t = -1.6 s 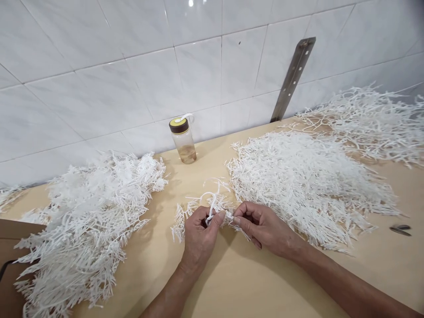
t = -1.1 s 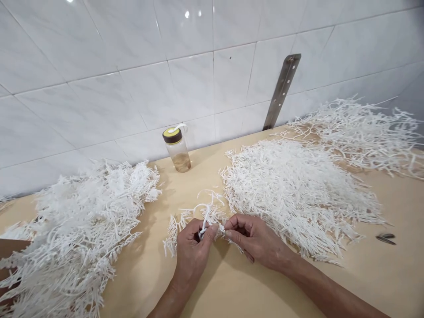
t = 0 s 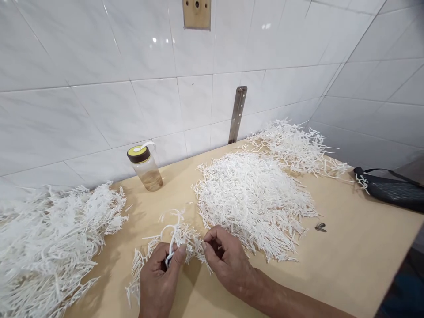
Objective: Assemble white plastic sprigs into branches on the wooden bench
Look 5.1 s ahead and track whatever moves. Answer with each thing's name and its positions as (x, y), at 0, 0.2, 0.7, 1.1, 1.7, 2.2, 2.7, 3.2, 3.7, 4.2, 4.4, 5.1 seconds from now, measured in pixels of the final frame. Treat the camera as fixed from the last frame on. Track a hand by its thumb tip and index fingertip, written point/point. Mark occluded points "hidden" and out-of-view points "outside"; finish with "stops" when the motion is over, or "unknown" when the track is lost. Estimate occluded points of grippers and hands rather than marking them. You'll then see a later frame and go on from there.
white plastic branch with sprigs: (175, 242) (176, 241) (182, 239) (176, 247) (176, 247) (176, 247) (177, 249) (176, 249) (170, 249) (176, 250) (177, 251) (169, 248)
left hand: (184, 247)/(179, 263) (184, 247)/(179, 265) (183, 248)/(178, 266) (184, 251)/(183, 261) (186, 252)/(184, 265) (186, 252)/(184, 265) (188, 254)/(185, 268) (185, 253)/(181, 267) (180, 251)/(176, 266) (186, 256)/(181, 273) (188, 256)/(183, 272) (179, 248)/(173, 267)
right hand: (207, 244)/(207, 247) (225, 219)/(222, 219) (220, 227)/(215, 222) (199, 254)/(195, 253) (196, 257)/(196, 260) (196, 257)/(196, 257) (194, 264)/(198, 268) (199, 269)/(199, 273) (198, 274)/(196, 275) (201, 252)/(197, 251) (195, 259)/(192, 262) (193, 295)/(194, 297)

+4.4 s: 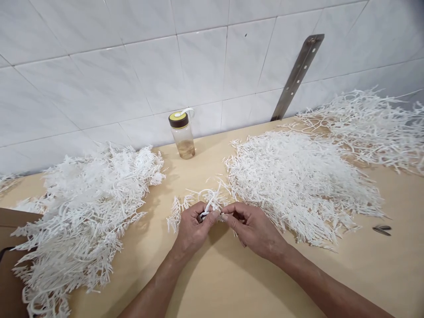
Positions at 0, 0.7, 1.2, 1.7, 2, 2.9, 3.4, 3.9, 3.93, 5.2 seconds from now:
left hand: (219, 211)/(213, 222) (212, 204)/(204, 217) (217, 212)/(210, 224) (221, 213)/(212, 227) (221, 213)/(213, 227) (218, 210)/(212, 223) (220, 213)/(215, 224) (219, 211)/(212, 226) (219, 211)/(212, 226) (223, 211)/(211, 225)
right hand: (224, 215)/(221, 218) (221, 240)/(223, 241) (241, 202)/(237, 198) (228, 216)/(223, 214) (228, 218)/(224, 217) (225, 225)/(226, 230) (250, 197)/(249, 200) (233, 220)/(223, 215) (230, 220)/(220, 215) (224, 219)/(225, 219)

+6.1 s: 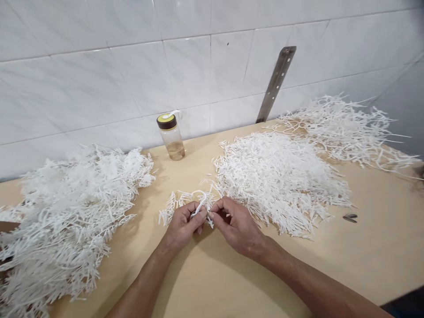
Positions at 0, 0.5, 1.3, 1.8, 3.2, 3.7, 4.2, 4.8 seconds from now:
white plastic branch with sprigs: (199, 206) (198, 207) (197, 208) (195, 210) (199, 211) (210, 213) (200, 220) (188, 224)
left hand: (207, 211)/(204, 221) (213, 215)/(207, 220) (206, 213)/(204, 217) (210, 216)/(206, 226) (196, 207)/(208, 211) (221, 225)/(226, 233) (199, 236)/(213, 209) (197, 206)/(198, 200)
right hand: (213, 214)/(214, 216) (213, 213)/(213, 216) (218, 209)/(212, 206) (212, 216)/(207, 216) (269, 174)/(272, 167) (224, 208)/(218, 206) (216, 227)/(211, 238) (209, 248)/(200, 249)

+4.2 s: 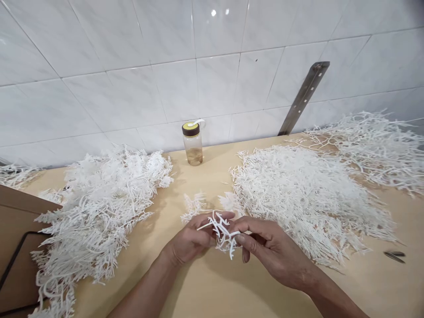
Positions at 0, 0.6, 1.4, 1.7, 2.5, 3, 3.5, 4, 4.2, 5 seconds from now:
white plastic branch with sprigs: (219, 226) (206, 229) (208, 230) (218, 228) stops
left hand: (218, 243)/(232, 218) (216, 212)/(216, 207) (215, 215)/(214, 214) (219, 218)/(222, 218) (222, 216)/(214, 219) (223, 212)/(222, 229) (230, 220)/(225, 222) (228, 217)/(223, 222) (228, 219)/(224, 224) (229, 221)/(224, 227)
right hand: (236, 236)/(230, 246) (226, 257)/(216, 255) (230, 256)/(230, 260) (237, 229)/(233, 228) (237, 223)/(236, 231) (241, 216)/(239, 220) (234, 220)/(233, 223) (240, 220)/(240, 221) (252, 212)/(248, 208) (241, 223)/(237, 225)

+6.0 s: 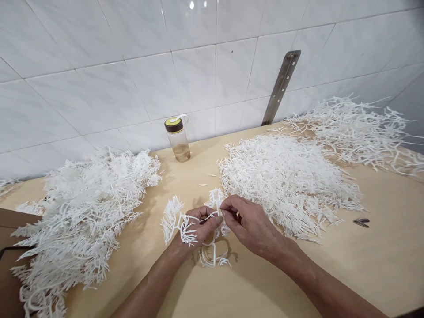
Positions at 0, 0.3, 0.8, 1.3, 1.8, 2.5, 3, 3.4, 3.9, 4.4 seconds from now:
white plastic branch with sprigs: (207, 223) (206, 221) (206, 223) (207, 224) (203, 219) (203, 216) (189, 195) (192, 198) (188, 196) (188, 194)
left hand: (224, 218)/(218, 222) (221, 214)/(216, 218) (222, 216)/(216, 226) (224, 221)/(216, 232) (218, 212)/(214, 222) (217, 210)/(216, 218) (203, 189)/(194, 198) (204, 192)/(199, 202) (202, 187)/(197, 198) (200, 186)/(197, 197)
right hand: (228, 213)/(223, 215) (228, 212)/(224, 213) (228, 212)/(223, 216) (234, 205)/(230, 210) (228, 207)/(222, 207) (223, 207)/(221, 214) (208, 190)/(207, 195) (212, 188)/(210, 193) (231, 173)/(225, 171) (203, 190)/(200, 192)

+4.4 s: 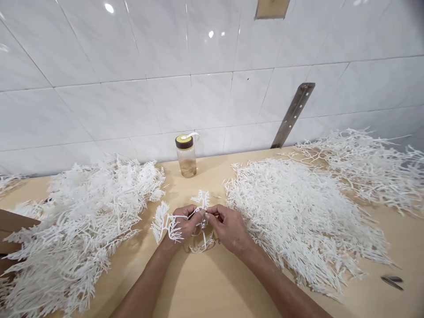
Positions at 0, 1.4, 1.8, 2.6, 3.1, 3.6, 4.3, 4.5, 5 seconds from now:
left hand: (206, 210)/(202, 221) (212, 209)/(208, 218) (212, 206)/(208, 216) (210, 206)/(209, 215) (208, 209)/(205, 220) (211, 212)/(208, 221) (210, 213)/(206, 221) stops
right hand: (208, 215)/(206, 216) (217, 217)/(216, 224) (223, 211)/(222, 217) (210, 215)/(209, 220) (208, 220)/(211, 225) (213, 223)/(215, 230) (208, 218)/(211, 226) (213, 217)/(214, 225) (264, 193)/(261, 191)

